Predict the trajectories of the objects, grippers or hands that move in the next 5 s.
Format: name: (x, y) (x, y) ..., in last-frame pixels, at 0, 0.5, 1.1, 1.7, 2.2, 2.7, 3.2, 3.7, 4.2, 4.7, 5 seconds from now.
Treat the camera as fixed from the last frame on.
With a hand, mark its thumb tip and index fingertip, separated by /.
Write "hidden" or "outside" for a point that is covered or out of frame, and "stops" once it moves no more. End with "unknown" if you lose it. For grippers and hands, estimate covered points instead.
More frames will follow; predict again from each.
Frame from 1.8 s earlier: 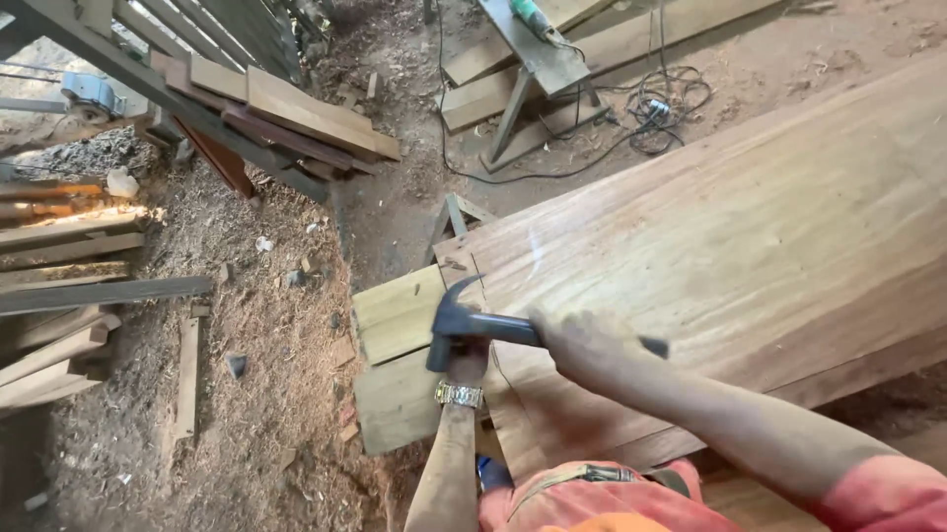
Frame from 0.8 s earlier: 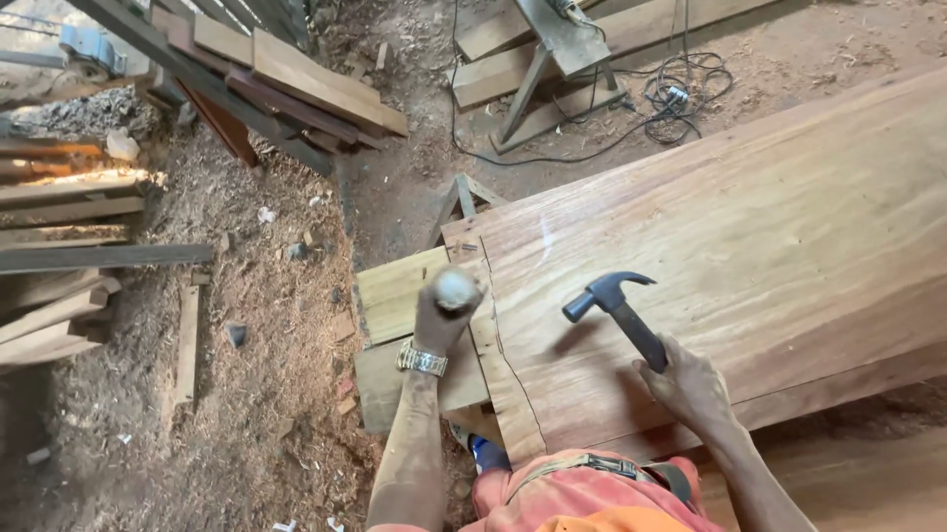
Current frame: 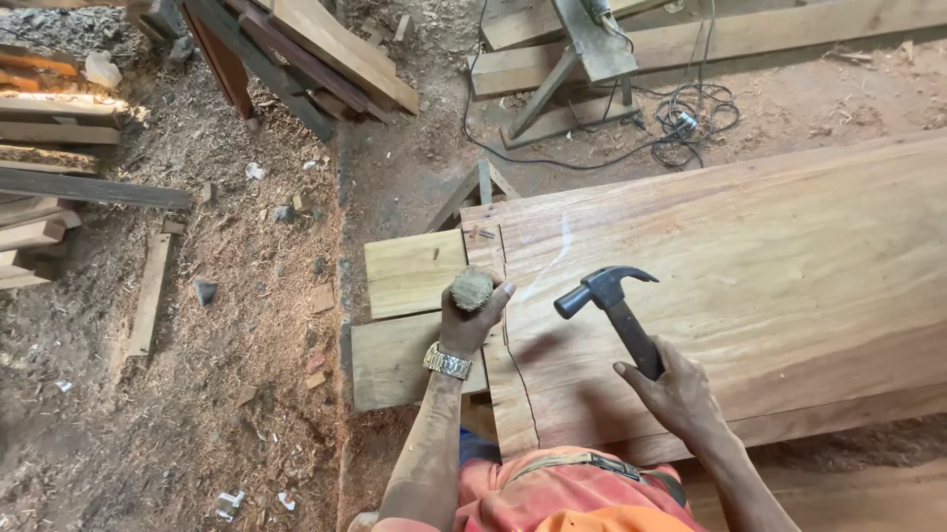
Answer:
black claw hammer: (629, 328) (631, 320) (481, 274) (373, 289) (273, 271) (358, 272) (380, 263) (354, 296) (349, 286) (371, 298) (318, 303)
wooden-handled chisel: (472, 297) (437, 306) (438, 305) (439, 307) (439, 308) (452, 307) (446, 310) (443, 317) (439, 322) (436, 328) (416, 327)
left hand: (512, 288)/(503, 287) (421, 286)/(413, 277) (420, 286)/(415, 289) (431, 280)/(421, 277) (421, 286)/(417, 284) (432, 291)/(424, 291) (426, 289)/(422, 294) (553, 236)/(550, 236) (541, 251)/(544, 248) (426, 315)/(431, 309) (460, 317)/(438, 307)
right hand: (619, 366)/(648, 360) (626, 361)/(650, 344) (510, 304)/(507, 261) (383, 285)/(383, 273) (329, 269)/(284, 243) (391, 268)/(372, 250) (401, 246)/(370, 235) (377, 290)/(374, 275) (377, 312)/(380, 277) (391, 301)/(373, 280) (353, 295)/(311, 276)

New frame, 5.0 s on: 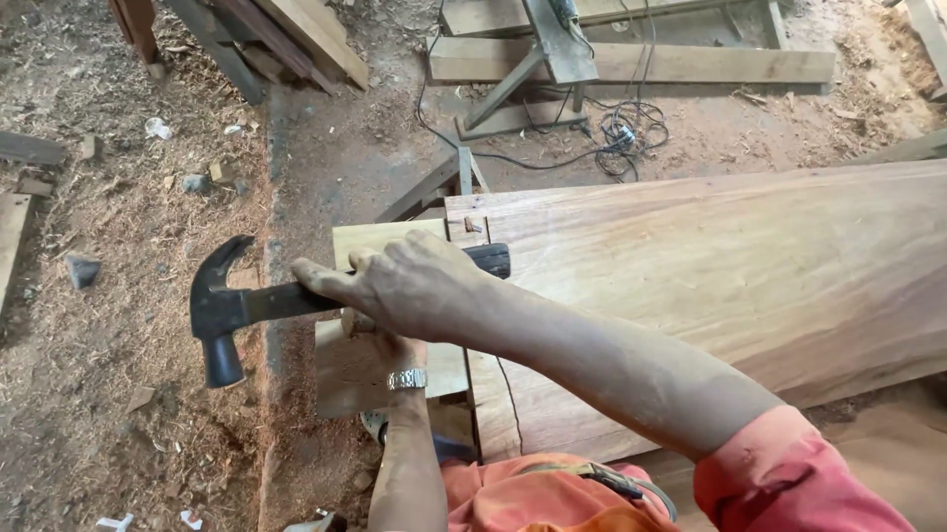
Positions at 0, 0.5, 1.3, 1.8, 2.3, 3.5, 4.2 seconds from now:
black claw hammer: (311, 296) (364, 292) (343, 325) (368, 340) (438, 273) (596, 301) (575, 322)
wooden-handled chisel: (370, 324) (379, 319) (382, 348) (389, 340) (397, 331) (470, 308) hidden
left hand: (419, 314)/(396, 303) (404, 305)/(389, 301) (412, 331)/(396, 324) (403, 332)/(393, 320) (351, 318)/(355, 319) (507, 305)/(496, 298) (490, 320)/(477, 301)
right hand: (356, 288)/(301, 262) (390, 291)/(374, 275) (375, 330)/(332, 294) (387, 338)/(372, 324) (472, 294)/(449, 239) (606, 331)/(618, 298) (598, 357)/(587, 297)

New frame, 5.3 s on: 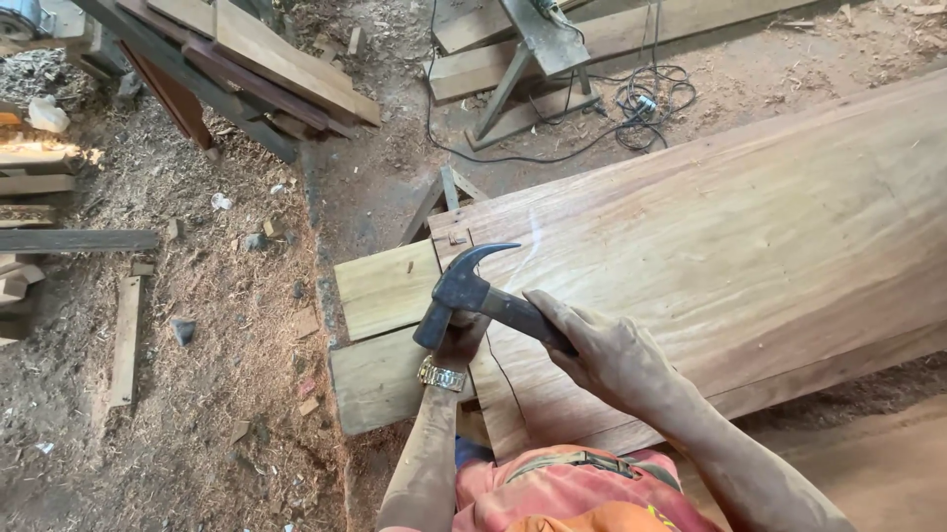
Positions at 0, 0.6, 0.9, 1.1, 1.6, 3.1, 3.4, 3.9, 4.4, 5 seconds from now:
black claw hammer: (522, 316) (524, 312) (541, 306) (540, 308) (543, 313) (553, 316) stops
wooden-handled chisel: (462, 321) (436, 305) (445, 300) (445, 296) (430, 296) (440, 310) (438, 306) (437, 290) (441, 281) (447, 283)
left hand: (492, 317)/(475, 298) (479, 301)/(472, 288) (441, 289)/(462, 279) (469, 301)/(457, 284) (462, 290)/(450, 275) (481, 312)/(441, 290) (477, 313)/(440, 291) (415, 282)/(456, 269) (441, 273)/(466, 268) (475, 292)/(469, 271)
right hand: (549, 347)/(536, 286) (556, 345)/(538, 289) (561, 335)/(556, 280) (562, 344)/(556, 288) (563, 342)/(560, 294) (573, 339)/(587, 323) stops

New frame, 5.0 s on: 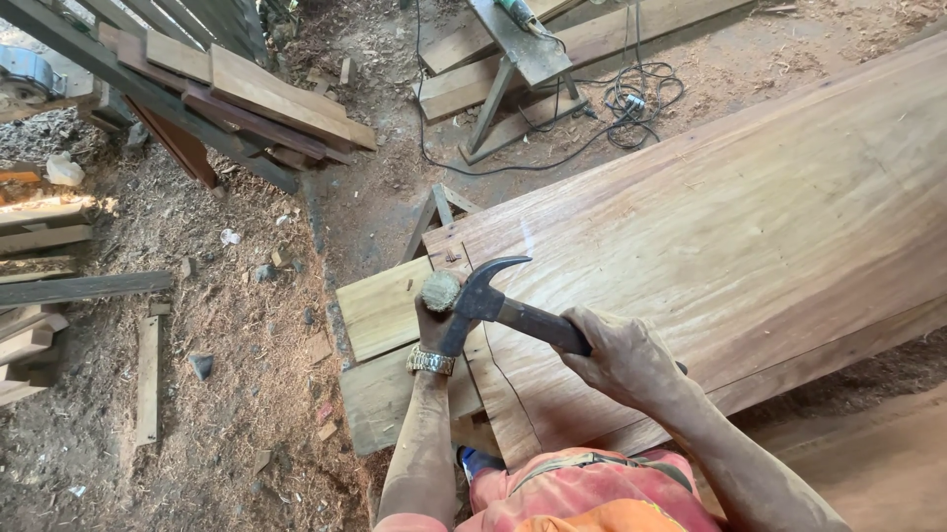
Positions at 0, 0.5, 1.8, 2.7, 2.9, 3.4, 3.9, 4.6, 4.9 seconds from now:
black claw hammer: (540, 325) (540, 324) (540, 323) (523, 325) (521, 324) (514, 317) (521, 322) (519, 326) (507, 340)
left hand: (468, 303)/(461, 283) (480, 305)/(448, 280) (479, 304)/(447, 281) (475, 298)/(462, 278) (450, 290)/(465, 274) (492, 298)/(487, 290) (495, 298)/(485, 288) (494, 303)/(479, 285) (490, 305)/(482, 287)
right hand: (560, 344)/(575, 329) (559, 343)/(573, 327) (560, 344)/(572, 328) (547, 347)/(558, 327) (543, 350)/(552, 326) (534, 342)/(548, 325) (547, 343)/(548, 319) (548, 342)/(547, 326) (541, 362)/(538, 328)

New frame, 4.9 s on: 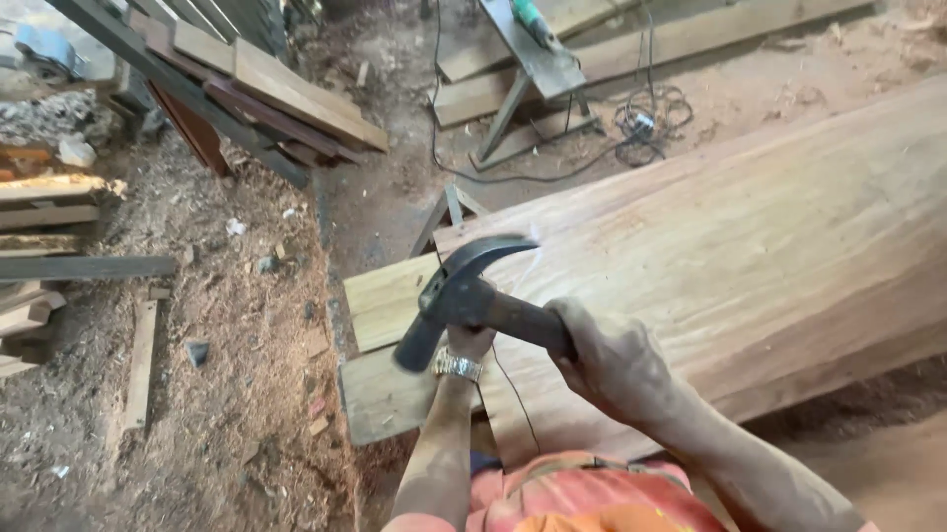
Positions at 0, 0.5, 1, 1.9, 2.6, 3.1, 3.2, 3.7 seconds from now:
black claw hammer: (527, 322) (537, 315) (564, 296) (586, 287) (597, 316) (615, 345) (621, 346) (634, 357)
wooden-handled chisel: hidden hidden (453, 303) (484, 292) (423, 321) (390, 392) (390, 396) (395, 403)
left hand: (500, 300)/(494, 282) (489, 307)/(482, 292) (487, 305)/(475, 288) (515, 294)/(502, 277) (447, 314)/(432, 300) (429, 385)/(437, 340) (422, 389)/(439, 341) (431, 396)/(441, 351)
right hand: (557, 346)/(558, 312) (564, 335)/(564, 305) (571, 322)/(580, 299) (563, 308)/(578, 274) (595, 349)/(621, 340) (604, 364)/(634, 349) (609, 364)/(635, 355) (618, 369)/(646, 367)

